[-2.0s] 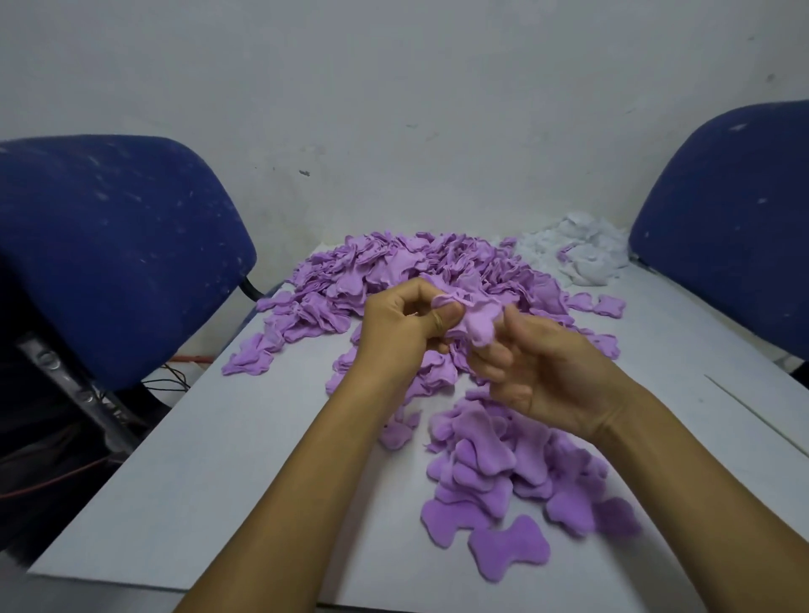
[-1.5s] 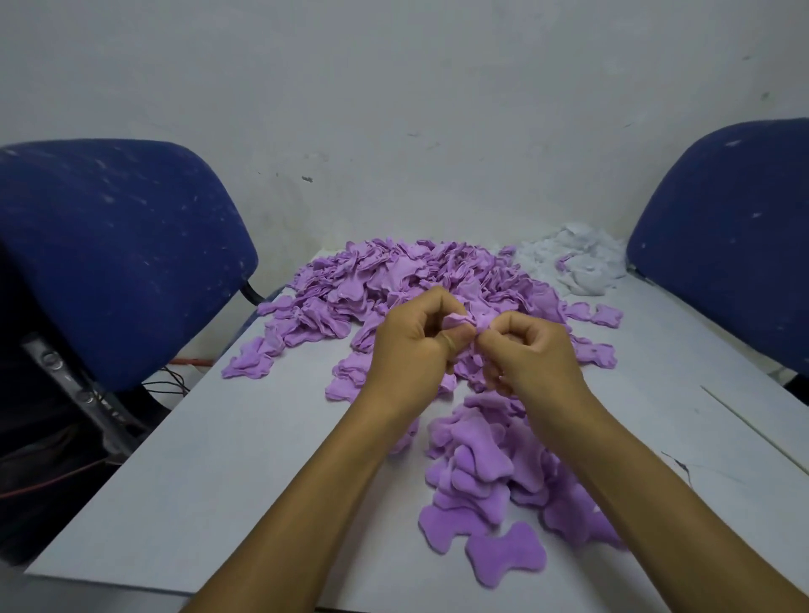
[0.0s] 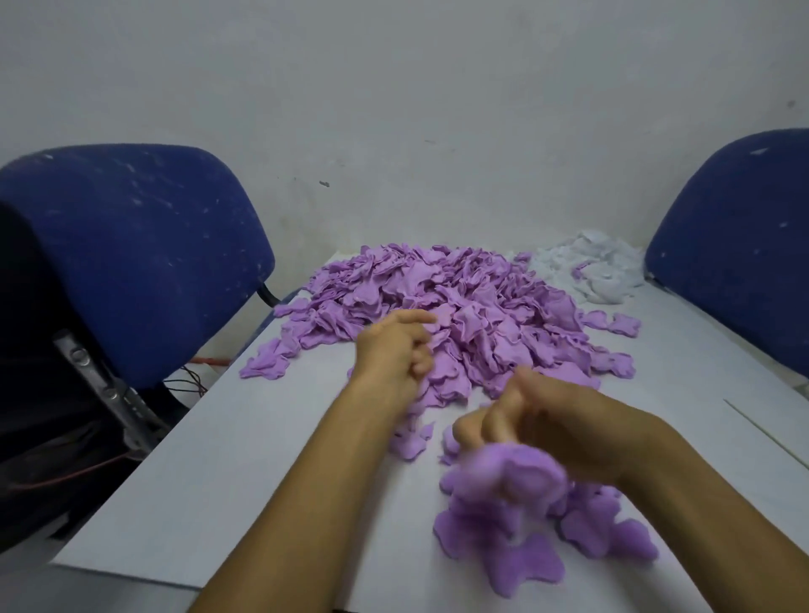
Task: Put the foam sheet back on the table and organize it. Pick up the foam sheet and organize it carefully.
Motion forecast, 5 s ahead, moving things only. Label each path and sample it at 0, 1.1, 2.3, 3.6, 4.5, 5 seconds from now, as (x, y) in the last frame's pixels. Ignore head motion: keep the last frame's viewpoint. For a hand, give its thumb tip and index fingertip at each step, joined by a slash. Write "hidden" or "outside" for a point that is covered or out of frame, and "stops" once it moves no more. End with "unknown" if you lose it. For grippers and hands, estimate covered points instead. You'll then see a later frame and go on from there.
purple bone-shaped foam piece: (508, 475) (494, 337) (499, 347) (500, 333) (482, 328) (502, 389)
left hand: (432, 341)/(439, 321) (484, 320)/(481, 337) (486, 321)/(481, 331) (478, 314)/(470, 307) (480, 329)/(481, 326) (497, 361)/(510, 348)
right hand: (489, 381)/(499, 451) (485, 348)/(510, 365) (499, 344)/(507, 345) (515, 321)/(511, 343) (501, 321)/(498, 323) (565, 288)/(546, 316)

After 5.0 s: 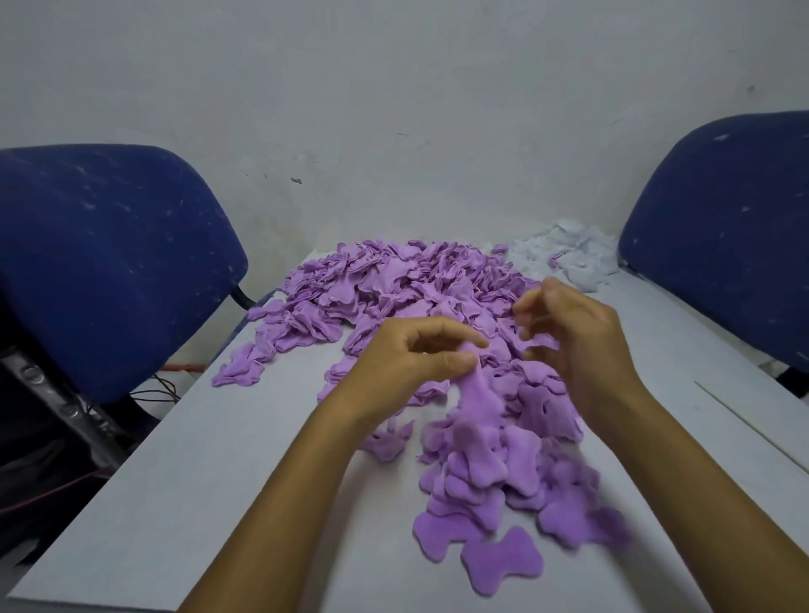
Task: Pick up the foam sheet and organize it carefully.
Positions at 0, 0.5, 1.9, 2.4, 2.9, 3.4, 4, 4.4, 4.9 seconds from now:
purple bone-shaped foam piece: (477, 387) (389, 473) stops
purple bone-shaped foam piece: hidden (433, 319) (477, 331) (463, 324) (466, 328) (468, 326) (475, 358) (450, 349) (467, 332)
left hand: (471, 358)/(483, 345) (420, 319)/(434, 307) (473, 331)/(468, 325) (453, 324)/(450, 321) (462, 322)/(458, 327) (477, 335)/(472, 343) (455, 330)/(457, 332) (440, 321)/(443, 330) (462, 330)/(454, 328)
right hand: (536, 282)/(517, 310) (441, 314)/(458, 328) (478, 331)/(484, 344) (463, 332)/(456, 336) (477, 336)/(483, 349) (485, 346)/(501, 354) (443, 346)/(469, 341) (456, 357)/(444, 331) (458, 358)/(447, 349)

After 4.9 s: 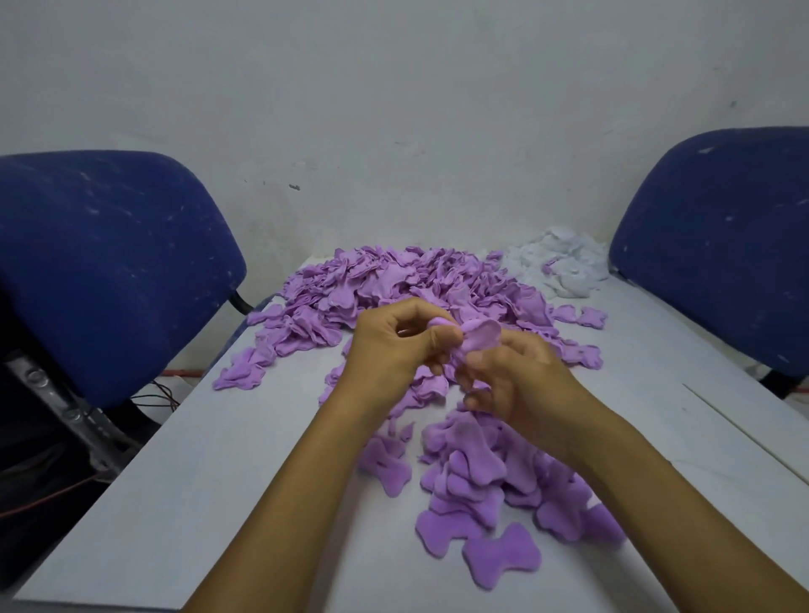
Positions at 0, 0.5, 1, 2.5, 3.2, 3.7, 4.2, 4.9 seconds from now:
purple bone-shaped foam piece: (468, 335) (467, 345) (467, 336) (479, 347) (508, 353) (498, 331) (469, 326) (467, 322)
left hand: (463, 333)/(456, 331) (458, 322)/(454, 330) (460, 316)/(454, 329) (473, 372)/(477, 360) (505, 356)/(512, 374) (484, 332)/(498, 345) (477, 348)/(466, 331) (451, 318)/(455, 311)
right hand: (460, 360)/(449, 351) (471, 343)/(469, 364) (464, 346)/(478, 349) (475, 351)/(477, 345) (515, 340)/(509, 344) (497, 320)/(502, 322) (479, 330)/(481, 327) (478, 317)/(476, 323)

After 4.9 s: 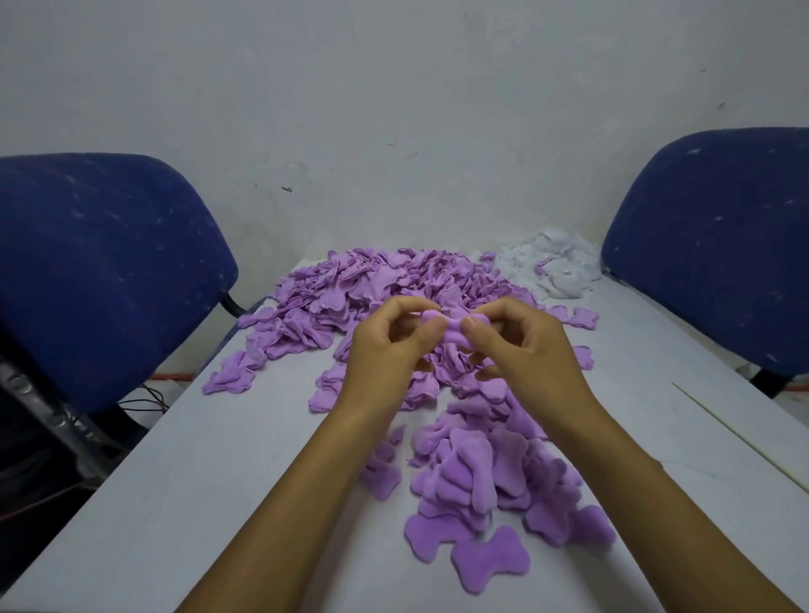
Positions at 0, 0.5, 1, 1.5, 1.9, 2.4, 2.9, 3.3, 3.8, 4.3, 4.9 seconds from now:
purple bone-shaped foam piece: (454, 325) (403, 495) stops
purple bone-shaped foam piece: hidden hidden (458, 346) (464, 325) (473, 327) (450, 336) (466, 335) (452, 345) (451, 327) (482, 345) (429, 341)
left hand: (438, 320)/(442, 313) (419, 334)/(434, 336) (433, 341)/(452, 336) (462, 335)/(460, 322) (464, 330)/(463, 333) (433, 324)/(437, 316) (464, 342)/(453, 337) (432, 324)/(427, 331) (449, 324)/(448, 330) (488, 345)/(486, 352) (417, 326)/(415, 330)
right hand: (466, 319)/(464, 325) (488, 357)/(484, 356) (473, 367)/(475, 344) (482, 329)/(465, 319) (475, 344)/(471, 335) (449, 368)/(449, 323) (455, 343)/(460, 339) (461, 316)/(414, 344) (458, 346)/(465, 356) (475, 348)/(494, 351) (438, 370)/(443, 307)

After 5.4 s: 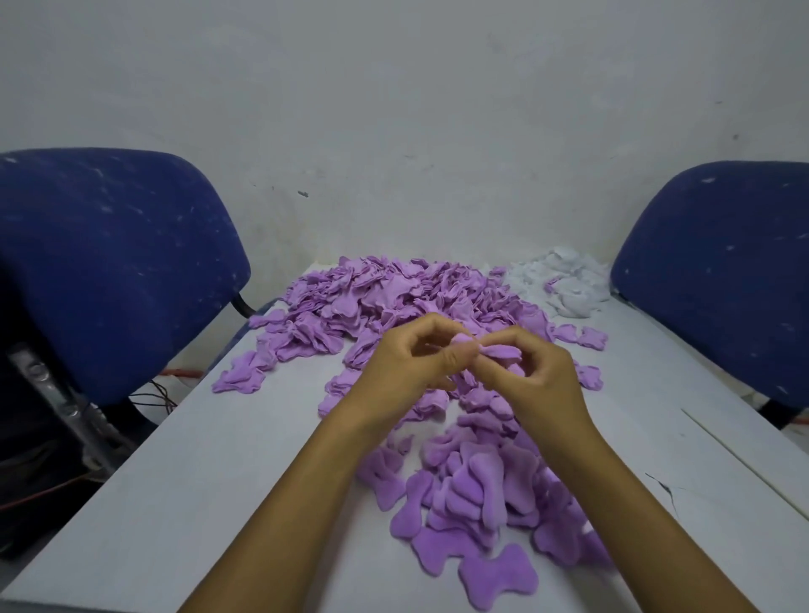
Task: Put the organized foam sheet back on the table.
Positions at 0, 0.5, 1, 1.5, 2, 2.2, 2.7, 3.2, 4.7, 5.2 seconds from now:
purple bone-shaped foam piece: (485, 350) (475, 359) (476, 353) (502, 354) (482, 369) (477, 345) (491, 368) (505, 373) (478, 356) (422, 436)
left hand: (475, 343)/(470, 349) (462, 345)/(457, 348) (465, 339)/(457, 348) (514, 363)/(513, 368) (467, 347)/(469, 343) (466, 340)/(454, 333) (487, 397)/(489, 378) (522, 375)/(509, 393) (454, 348)/(458, 346) (433, 343)/(456, 333)
right hand: (468, 353)/(471, 350) (459, 370)/(460, 372) (484, 369)/(485, 371) (512, 359)/(513, 361) (466, 361)/(468, 334) (483, 358)/(477, 334) (485, 371)/(489, 369) (518, 354)/(514, 355) (508, 347)/(504, 350) (529, 340)/(520, 350)

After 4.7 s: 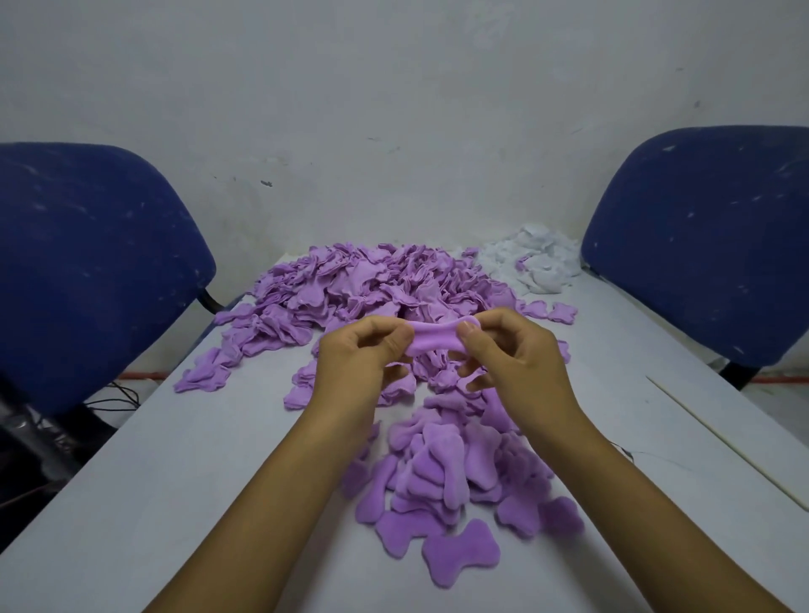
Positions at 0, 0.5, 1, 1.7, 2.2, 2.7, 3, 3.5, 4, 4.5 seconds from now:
purple bone-shaped foam piece: (435, 336) (379, 421) stops
purple bone-shaped foam piece: hidden hidden (425, 344) (435, 345) (411, 375) (427, 331) (406, 335) (413, 345) (428, 334) (454, 343)
left hand: (410, 330)/(413, 328) (390, 326)/(410, 315) (394, 337)/(416, 333) (428, 332)/(427, 327) (403, 350)/(406, 333) (435, 326)/(431, 331) (422, 327)/(408, 332) (413, 317)/(416, 327) (420, 333)/(419, 337) (446, 318)/(447, 323)
right hand: (463, 326)/(460, 329) (487, 317)/(478, 328) (431, 353)/(440, 351) (450, 334)/(460, 315) (430, 390)/(425, 406) (441, 340)/(430, 350) (404, 377)/(399, 353) (418, 350)/(404, 365) (436, 346)/(442, 352) (443, 337)/(459, 337)

